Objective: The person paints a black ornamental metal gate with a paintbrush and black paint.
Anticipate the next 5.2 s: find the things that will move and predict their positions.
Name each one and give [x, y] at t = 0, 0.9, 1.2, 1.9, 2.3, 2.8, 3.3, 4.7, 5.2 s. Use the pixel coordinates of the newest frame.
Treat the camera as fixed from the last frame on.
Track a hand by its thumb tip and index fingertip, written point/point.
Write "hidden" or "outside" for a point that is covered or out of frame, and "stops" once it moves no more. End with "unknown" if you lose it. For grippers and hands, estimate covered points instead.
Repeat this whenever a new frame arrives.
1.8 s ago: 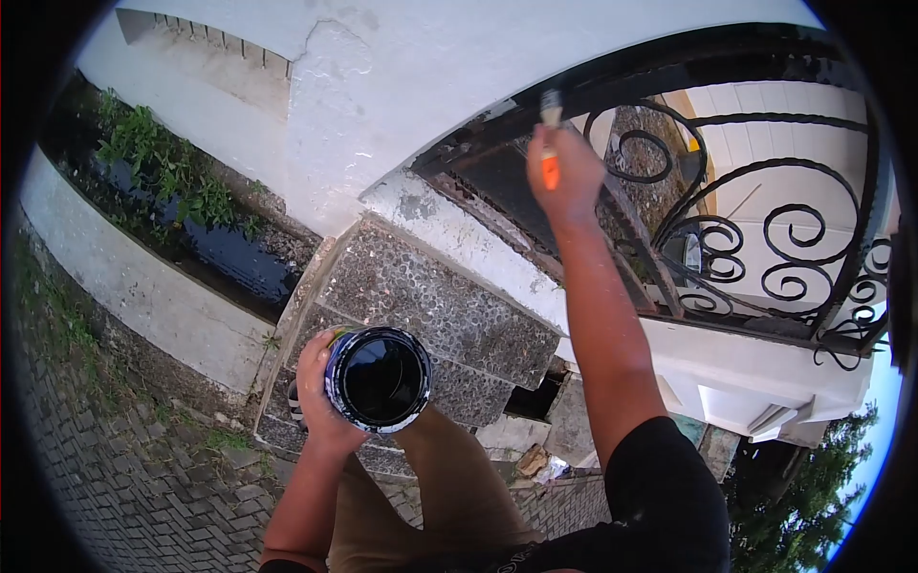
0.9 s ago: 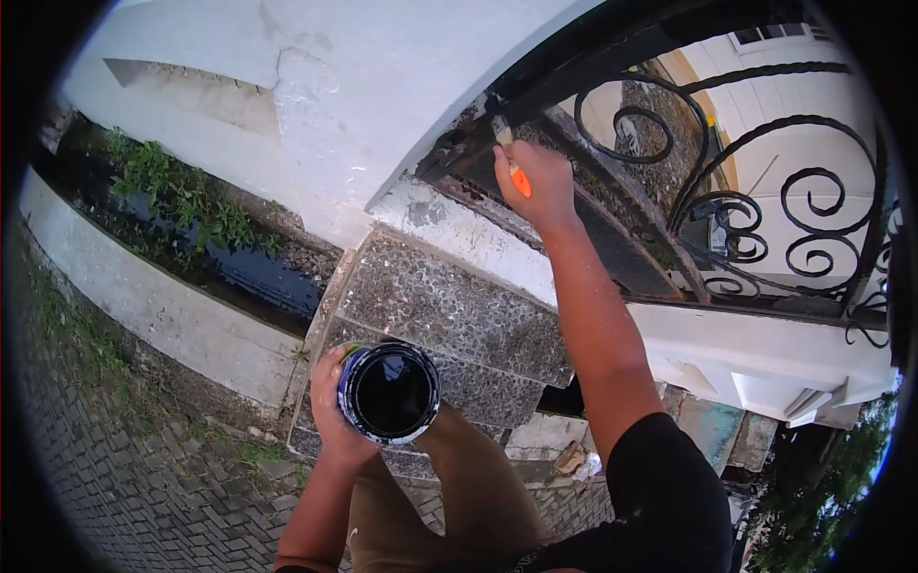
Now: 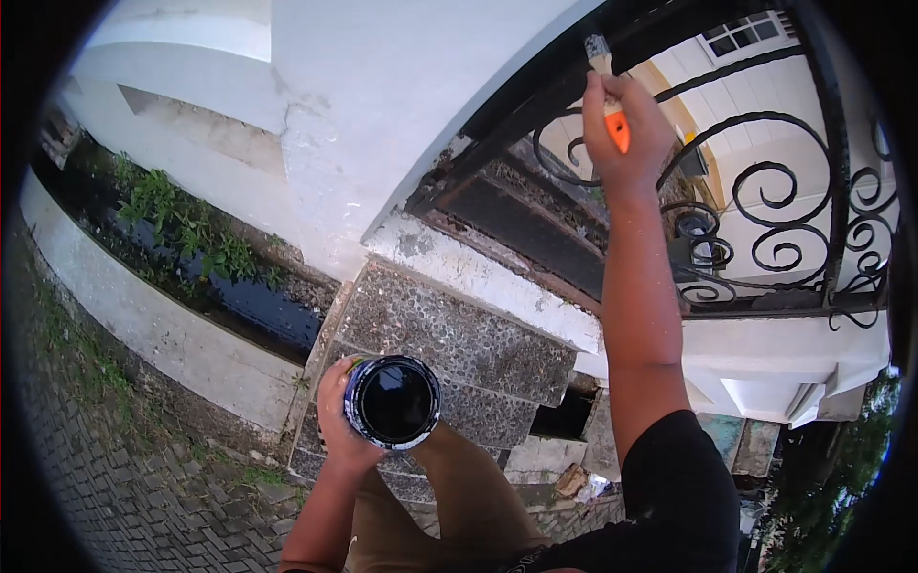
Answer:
open can of black paint: [392, 401] [400, 456] [398, 510] outside [558, 565] [684, 520] [643, 546] [294, 391] [335, 388]
paintbrush with orange-tipped wooden handle: [605, 83] [573, 91] [593, 310] [614, 454] [616, 495] [783, 484] outside [467, 178] [488, 158]
left hand: [410, 423]/[341, 373] [421, 480]/[345, 435] [446, 543]/[334, 479] outside outside/[544, 551] [669, 544]/[685, 509] [609, 563]/[641, 556] [336, 430]/[250, 351] [366, 423]/[278, 348]
right hand: [580, 83]/[592, 89] [558, 99]/[570, 107] [581, 311]/[593, 309] [538, 531]/[538, 528] [613, 498]/[617, 492] [793, 484]/[792, 476] outside [469, 182]/[470, 172] [487, 163]/[484, 152]

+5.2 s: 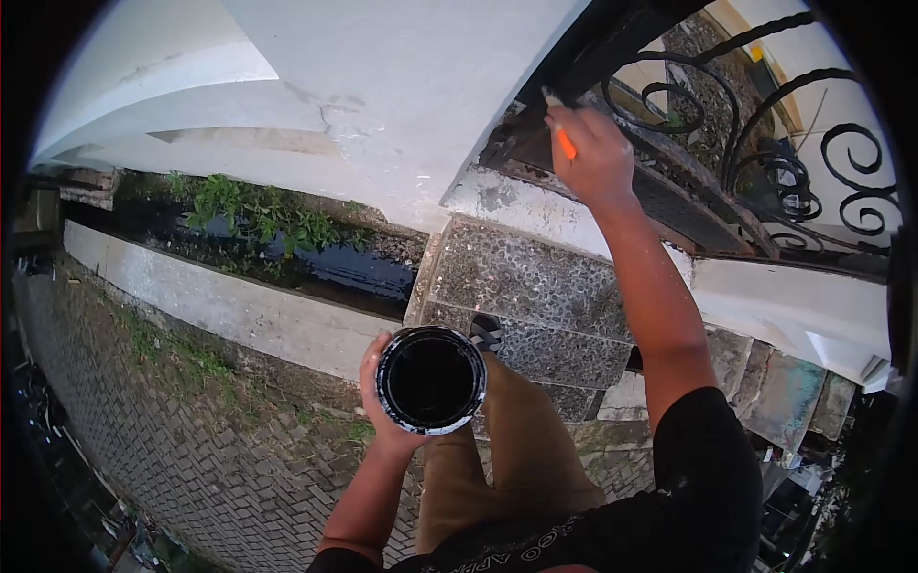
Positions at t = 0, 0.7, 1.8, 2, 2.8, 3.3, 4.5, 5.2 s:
open can of black paint: [429, 380] [455, 319] [449, 312] [443, 302] [414, 288] [418, 312] [429, 332] [431, 329]
paintbrush with orange-tipped wooden handle: [556, 120] [601, 306] [530, 354] [553, 341] [543, 145] [544, 137] [583, 116] [540, 139]
left hand: [461, 405]/[369, 354] [474, 348]/[397, 292] [464, 334]/[402, 288] [462, 330]/[395, 281] [444, 316]/[370, 269] [443, 339]/[375, 291] [451, 360]/[380, 310] [454, 356]/[387, 303]
right hand: [556, 126]/[550, 114] [622, 303]/[627, 292] [547, 378]/[541, 381] [566, 367]/[565, 362] [540, 151]/[531, 137] [541, 144]/[531, 132] [578, 116]/[584, 109] [539, 142]/[547, 139]

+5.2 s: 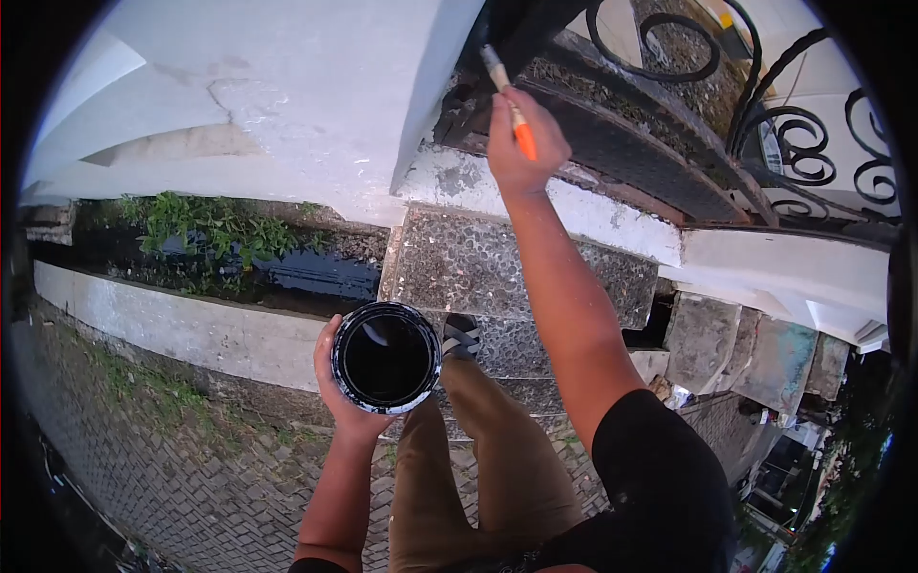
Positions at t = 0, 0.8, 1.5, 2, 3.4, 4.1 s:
open can of black paint: [384, 358] [384, 381] [389, 378] [419, 342] [381, 308] [383, 326]
paintbrush with orange-tipped wooden handle: [505, 93] [499, 100] [558, 130] [484, 365] [518, 124] [486, 114]
left hand: [419, 388]/[323, 332] [419, 406]/[323, 355] [424, 399]/[324, 362] [433, 355]/[360, 321] [411, 334]/[324, 293] [412, 348]/[327, 313]
right hand: [504, 98]/[514, 91] [491, 108]/[494, 111] [551, 129]/[568, 119] [481, 361]/[490, 350] [518, 125]/[521, 112] [483, 115]/[471, 109]

